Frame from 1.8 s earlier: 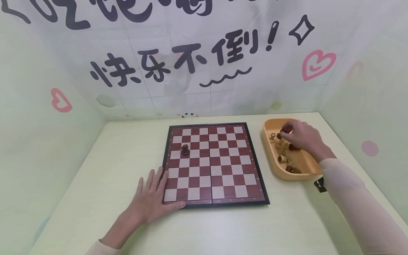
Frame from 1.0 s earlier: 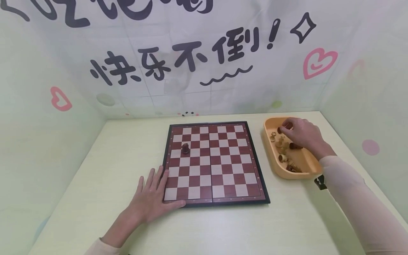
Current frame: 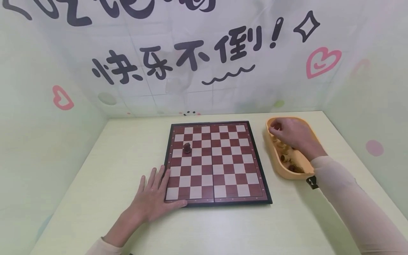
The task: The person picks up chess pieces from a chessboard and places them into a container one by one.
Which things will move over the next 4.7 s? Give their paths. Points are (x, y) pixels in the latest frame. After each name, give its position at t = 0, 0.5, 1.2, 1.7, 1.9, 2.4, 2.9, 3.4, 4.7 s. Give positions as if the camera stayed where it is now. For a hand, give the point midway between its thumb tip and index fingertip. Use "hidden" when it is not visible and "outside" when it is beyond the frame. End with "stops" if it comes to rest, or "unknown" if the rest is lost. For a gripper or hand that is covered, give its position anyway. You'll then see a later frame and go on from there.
right hand: (265, 129) (255, 129) (233, 128) (217, 128) (213, 129) (200, 133) (185, 137) (178, 144) (176, 143)

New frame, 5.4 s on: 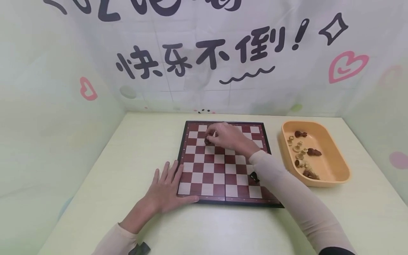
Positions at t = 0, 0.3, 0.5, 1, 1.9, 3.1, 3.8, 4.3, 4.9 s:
dark brown chess pawn: (208, 140) (214, 138) (219, 138) (229, 138) (244, 137) (257, 136) (263, 136) (274, 136) (291, 137)
right hand: (201, 137) (206, 135) (212, 135) (222, 134) (237, 134) (251, 133) (257, 133) (268, 133) (287, 133)

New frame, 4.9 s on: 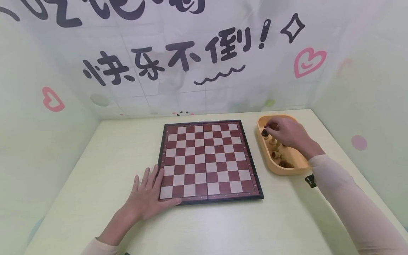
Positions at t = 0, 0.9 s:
dark brown chess pawn: (265, 132) (277, 134)
right hand: (260, 128) (271, 130)

